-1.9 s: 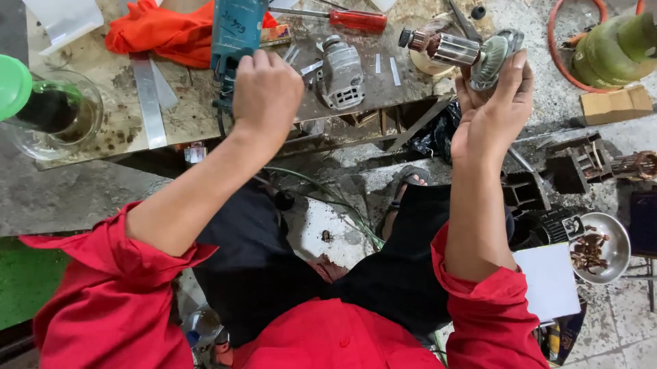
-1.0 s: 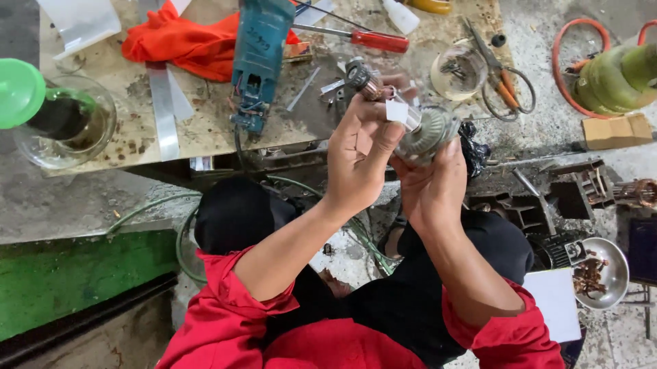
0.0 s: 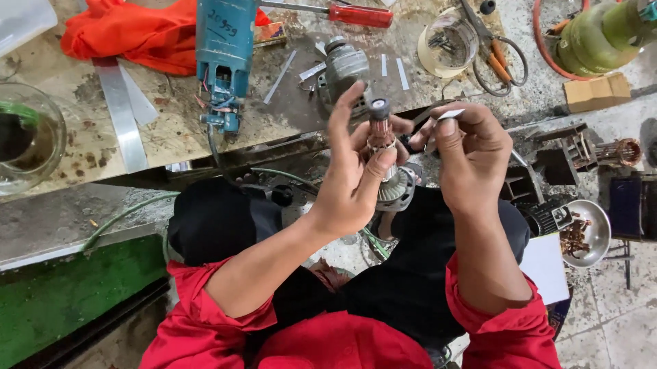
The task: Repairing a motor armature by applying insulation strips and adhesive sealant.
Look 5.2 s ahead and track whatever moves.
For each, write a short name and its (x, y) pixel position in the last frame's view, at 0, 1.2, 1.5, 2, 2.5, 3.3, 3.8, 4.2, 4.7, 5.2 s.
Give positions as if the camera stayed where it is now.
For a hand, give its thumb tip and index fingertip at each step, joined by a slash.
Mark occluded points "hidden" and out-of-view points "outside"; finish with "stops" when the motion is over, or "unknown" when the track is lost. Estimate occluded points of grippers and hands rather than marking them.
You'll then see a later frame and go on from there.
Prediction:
motor armature with metal end plate: (386, 156) (309, 91) (298, 82) (292, 57) stops
wide white insulation strip: (448, 115) (418, 81) (417, 99) (429, 75) (395, 72) (374, 56) stops
orange-handled scissors: (490, 43) (490, 43) (490, 43) (490, 43) (489, 44) (407, 155) (401, 157) stops
left hand: (390, 150)/(361, 88) (311, 44)/outside (280, 32)/(294, 26) (440, 119)/(438, 102) (394, 110)/(392, 88) (374, 102)/(376, 77) (374, 99)/(371, 77) stops
right hand: (442, 122)/(435, 115) (444, 107)/(444, 87) (443, 109)/(441, 102) (428, 119)/(435, 112) (489, 61)/(501, 48) (399, 176)/(394, 169) (393, 177)/(387, 169) stops

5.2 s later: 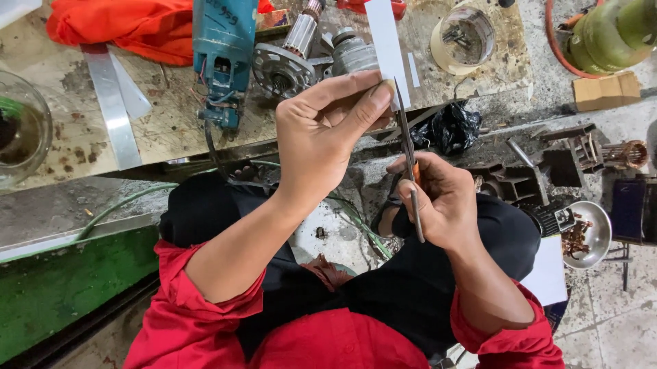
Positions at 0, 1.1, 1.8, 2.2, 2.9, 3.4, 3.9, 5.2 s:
wide white insulation strip: (387, 52) (385, 54) (381, 57) (390, 68) (400, 81) (392, 83) (401, 91) (402, 83)
orange-handled scissors: (410, 160) (408, 159) (406, 160) (407, 162) (412, 162) (406, 160) (410, 162) (416, 138)
left hand: (383, 103)/(382, 77) (381, 103)/(378, 77) (372, 98)/(371, 71) (378, 101)/(374, 75) (388, 111)/(384, 84) (373, 98)/(368, 71) (383, 106)/(381, 76) (398, 92)/(398, 69)
right hand: (401, 178)/(392, 170) (401, 182)/(391, 172) (398, 185)/(393, 173) (399, 184)/(391, 173) (402, 185)/(390, 173) (400, 184)/(392, 174) (402, 182)/(389, 175) (408, 153)/(392, 154)

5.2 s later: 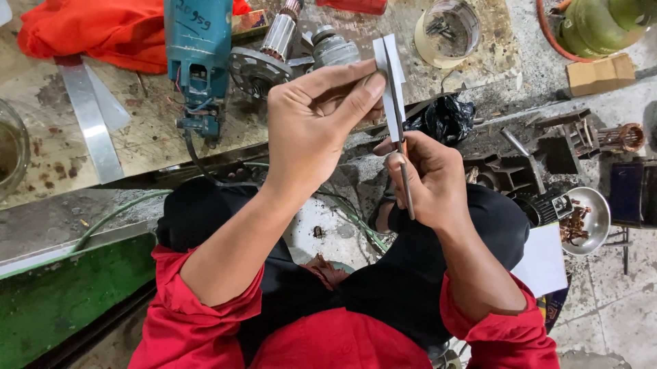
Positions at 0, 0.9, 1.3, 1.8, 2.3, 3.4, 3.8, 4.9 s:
wide white insulation strip: (385, 82) (360, 39) (367, 37) (375, 35) stops
orange-handled scissors: (399, 138) (493, 37) (489, 23) stops
narrow white adhesive strip: (396, 77) (392, 84) (392, 84) (400, 84) (414, 136) (414, 122) (417, 127) (418, 131)
left hand: (379, 92)/(377, 68) (361, 14)/outside outside (385, 91)/(395, 71) (413, 130)/(412, 102) (410, 138)/(408, 109) (410, 130)/(411, 116) (411, 141)/(415, 114)
right hand: (394, 154)/(380, 154) (466, 48)/(476, 58) (491, 19)/(500, 16) (393, 106)/(391, 103) (426, 114)/(428, 94) (406, 129)/(424, 117) (414, 119)/(429, 121) (415, 137)/(423, 125)

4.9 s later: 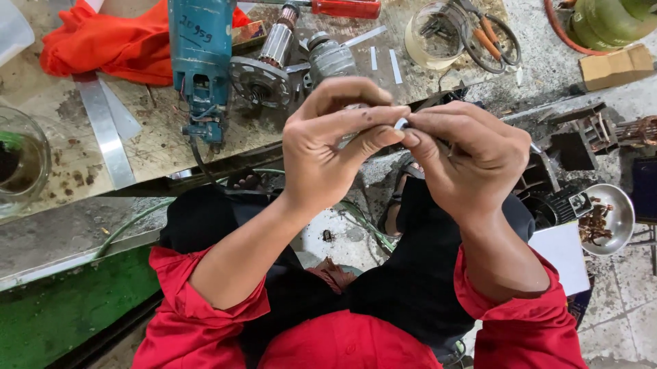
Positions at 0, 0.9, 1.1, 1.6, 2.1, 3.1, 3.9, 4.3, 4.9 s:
narrow white adhesive strip: (400, 124) (398, 132) (398, 136) (394, 132) (390, 128) (396, 125) (399, 124) (386, 126) (391, 128)
white backing paper strip: hidden hidden hidden hidden hidden (376, 119) (366, 109) (350, 110) (351, 120)
left hand: (397, 134)/(398, 108) (397, 136)/(402, 124) (391, 129)/(395, 131) (399, 145)/(404, 118) (384, 129)/(388, 121) (395, 129)/(402, 112) (391, 126)/(395, 114) (376, 125)/(380, 120) (387, 131)/(390, 119)
right hand: (403, 131)/(410, 120) (403, 138)/(407, 127) (398, 143)/(400, 129) (395, 133)/(401, 121) (392, 128)/(394, 123) (403, 128)/(397, 123) (392, 127)/(394, 115) (378, 129)/(387, 112) (391, 131)/(390, 118)

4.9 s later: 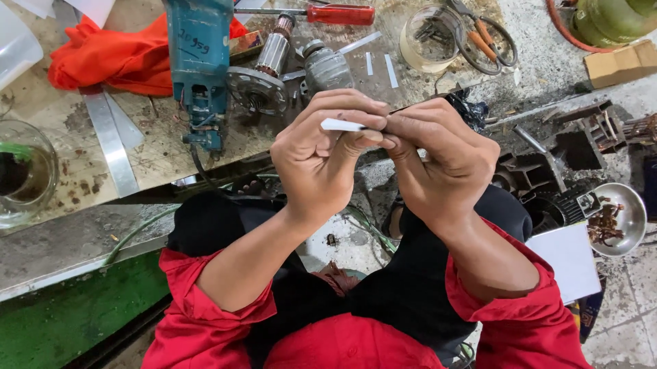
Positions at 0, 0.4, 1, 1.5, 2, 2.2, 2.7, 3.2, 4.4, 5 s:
orange-handled scissors: (473, 24) (473, 24) (473, 24) (473, 24) (473, 24) (473, 24) (473, 24) (473, 24) (507, 19) (516, 196)
narrow white adhesive strip: (380, 132) (385, 137) (380, 133) (384, 148) (376, 109) (385, 135) (391, 176) (379, 221) (354, 173) (392, 219)
white backing paper strip: (342, 125) (335, 117) (332, 112) (130, 110) hidden hidden hidden hidden hidden hidden
left hand: (377, 135)/(380, 123) (373, 139)/(377, 130) (372, 132)/(374, 119) (225, 125)/(155, 92) (393, 141)/(390, 148) (388, 125)/(374, 137) (395, 176)/(385, 184) (375, 197)/(373, 201) (359, 186)/(359, 164) (394, 219)/(381, 198)
right hand: (383, 135)/(383, 122) (387, 136)/(390, 131) (386, 134)/(388, 131) (394, 152)/(387, 149) (393, 158)/(388, 153) (399, 176)/(392, 190) (387, 192)/(383, 174) (384, 225)/(360, 232) (494, 47)/(502, 27) (411, 204)/(426, 187)

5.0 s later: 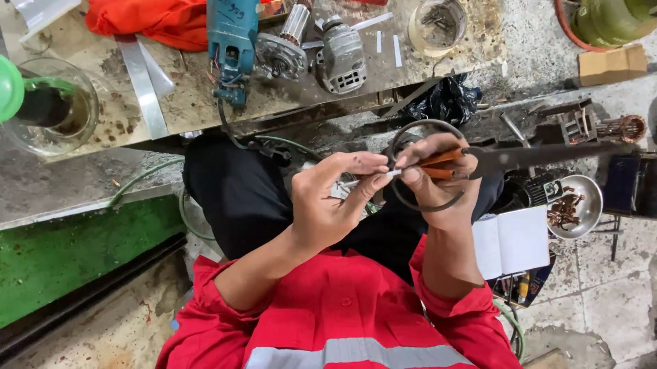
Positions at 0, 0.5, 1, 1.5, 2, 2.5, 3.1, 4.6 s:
orange-handled scissors: (477, 161) (476, 189) (470, 185) (415, 187) (399, 186) stops
narrow white adhesive strip: (388, 175) (383, 192) (389, 176) (381, 154) (390, 158) (393, 156) (391, 154) (393, 151)
left hand: (391, 173)/(383, 156) (384, 176)/(392, 175) (385, 181)/(386, 172) (373, 164)/(378, 153) (385, 165)/(390, 158) (386, 164)/(389, 157) (385, 165)/(388, 155) (384, 162)/(387, 147)
right hand: (403, 167)/(417, 155) (405, 168)/(416, 161) (401, 168)/(411, 160) (394, 206)/(396, 192) (394, 217)/(379, 210) (393, 221)/(377, 209) (390, 209)/(385, 208) (386, 210)/(383, 196)

